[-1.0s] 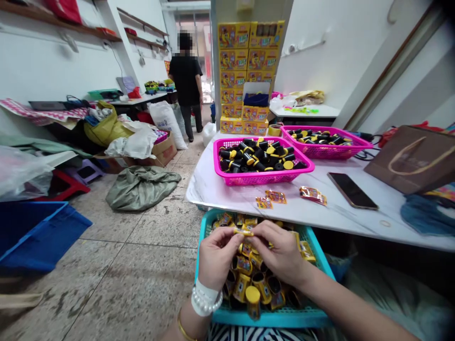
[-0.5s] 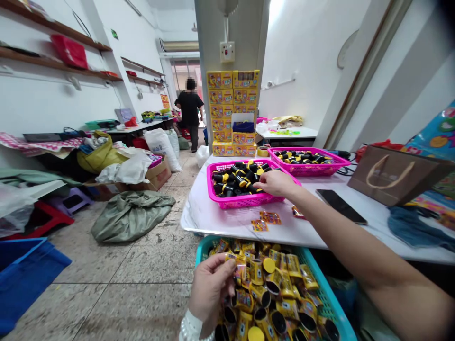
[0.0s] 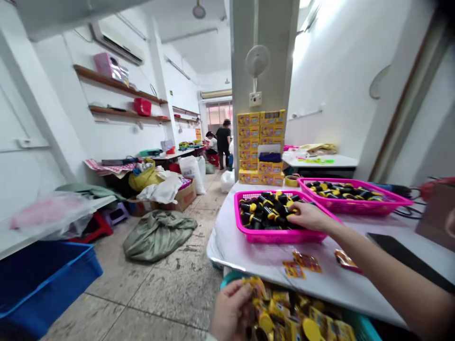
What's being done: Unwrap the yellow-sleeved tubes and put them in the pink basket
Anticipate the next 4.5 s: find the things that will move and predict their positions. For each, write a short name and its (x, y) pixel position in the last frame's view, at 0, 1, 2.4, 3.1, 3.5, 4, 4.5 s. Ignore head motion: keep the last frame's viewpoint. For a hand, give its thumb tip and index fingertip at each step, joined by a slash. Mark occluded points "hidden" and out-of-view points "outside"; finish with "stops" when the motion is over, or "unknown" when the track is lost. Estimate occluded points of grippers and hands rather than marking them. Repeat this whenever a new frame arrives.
yellow printed sleeve: (253, 285) (288, 281) (303, 331) (302, 317) (309, 333) (308, 325) (316, 335)
black tube with yellow cap: (292, 210) (304, 280) (310, 331) (306, 320) (312, 334) (311, 327) (319, 338)
left hand: (253, 285)/(256, 288) (288, 278)/(283, 281) (301, 326)/(302, 319) (306, 318)/(305, 310) outside/(322, 328) (311, 330)/(317, 322) (311, 315)/(312, 336)
right hand: (291, 218)/(289, 214) (310, 287)/(306, 275) outside/(309, 316) (323, 340)/(316, 323) outside/(320, 334) outside/(317, 327) outside/(325, 338)

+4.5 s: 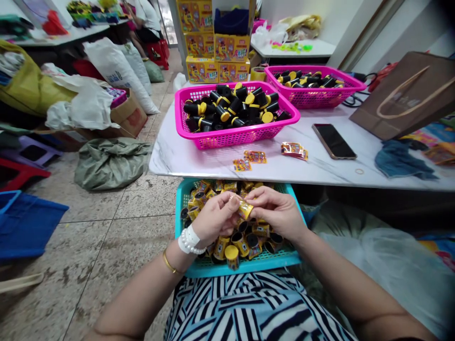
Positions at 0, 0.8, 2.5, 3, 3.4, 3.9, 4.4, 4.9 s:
yellow printed sleeve: (242, 165) (242, 165) (238, 163) (236, 197) (237, 200) (226, 209) stops
left hand: (242, 198)/(242, 208) (231, 208)/(233, 200) unknown
right hand: (249, 215)/(250, 208) (255, 214)/(243, 205) (235, 162)/(238, 161) (235, 199)/(238, 197) (242, 190)/(246, 204) (237, 202)/(237, 214) (236, 205)/(237, 216) (234, 208)/(233, 217)

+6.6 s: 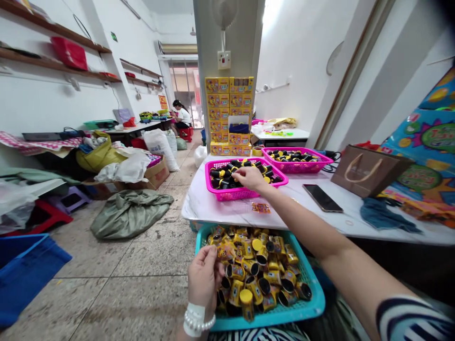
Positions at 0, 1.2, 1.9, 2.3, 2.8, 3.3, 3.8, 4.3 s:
yellow printed sleeve: (225, 252) (230, 231) (234, 222) (239, 221) (241, 222) (241, 224) (240, 239) (249, 245)
black tube with yellow cap: (234, 175) (250, 187) (254, 217) (249, 217) (250, 217) (251, 220) (250, 235) (252, 245)
left hand: (217, 246)/(217, 254) (229, 231)/(227, 236) (234, 222)/(232, 224) (239, 218)/(237, 221) (240, 218)/(241, 224) (240, 222)/(243, 226) (248, 241)/(245, 236) (260, 246)/(259, 239)
right hand: (232, 179)/(234, 181) (249, 187)/(248, 182) (256, 215)/(246, 210) (250, 218)/(243, 208) (247, 220)/(246, 216) (248, 221)/(248, 217) (254, 239)/(245, 224) (261, 255)/(259, 242)

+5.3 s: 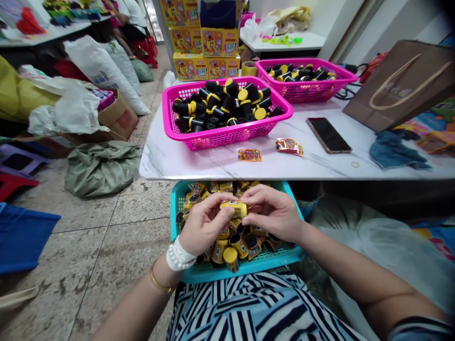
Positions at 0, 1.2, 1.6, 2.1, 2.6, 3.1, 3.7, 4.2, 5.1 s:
yellow printed sleeve: (250, 154) (250, 154) (250, 154) (246, 154) (224, 180) (234, 190) (227, 204) (228, 207) (204, 205)
left hand: (234, 206)/(238, 201) (233, 202)/(231, 217) (232, 203)/(230, 219) (225, 195)/(216, 187) (228, 183)/(224, 186) (212, 195)/(217, 202) (217, 208)/(220, 201) (210, 215)/(216, 215) (202, 201)/(204, 202)
right hand: (242, 222)/(245, 206) (240, 224)/(236, 215) (237, 225)/(232, 219) (249, 154)/(248, 154) (237, 189)/(232, 181) (233, 180)/(242, 196) (230, 195)/(237, 212) (232, 196)/(237, 208) (249, 118)/(249, 115)

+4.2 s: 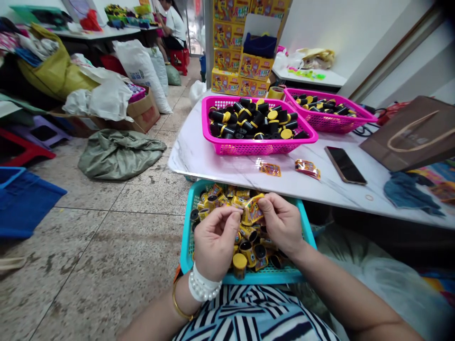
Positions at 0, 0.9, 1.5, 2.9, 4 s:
yellow printed sleeve: (252, 210) (231, 204) (231, 184) (242, 190) (248, 211)
black tube with yellow cap: hidden hidden (284, 129) (256, 190) (251, 212)
left hand: (239, 214)/(242, 215) (231, 200)/(228, 202) (229, 183)/(226, 183) (241, 189)/(236, 190) (245, 208)/(244, 204)
right hand: (258, 201)/(258, 214) (280, 135)/(279, 133) (279, 137)/(281, 132) (253, 198)/(255, 188) (253, 220)/(249, 204)

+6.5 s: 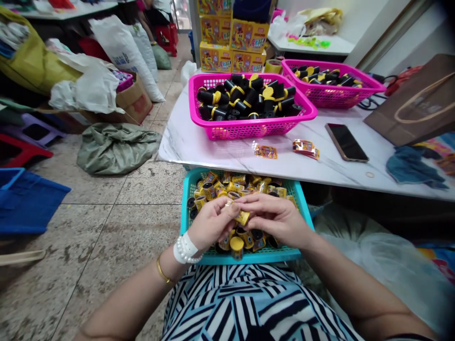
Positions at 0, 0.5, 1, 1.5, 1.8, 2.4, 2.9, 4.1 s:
yellow printed sleeve: (240, 215) (242, 213) (235, 197) hidden hidden hidden hidden hidden
black tube with yellow cap: (242, 217) (245, 215) (237, 199) hidden hidden hidden hidden hidden
yellow printed sleeve: (265, 151) (265, 151) (265, 151) (263, 149) (253, 156) (248, 196) (252, 150) (258, 183)
left hand: (241, 204)/(238, 214) (248, 206)/(244, 217) (249, 198)/(244, 200) (245, 202)/(237, 195) (252, 167)/(239, 167) (253, 185)/(241, 191) (250, 135)/(244, 133) (244, 191)/(252, 189)
right hand: (248, 225)/(241, 207) (252, 216)/(250, 209) (271, 176)/(265, 166) (269, 149)/(267, 153) (260, 164)/(257, 168) (247, 182)/(248, 192) (262, 136)/(263, 135) (271, 172)/(264, 192)

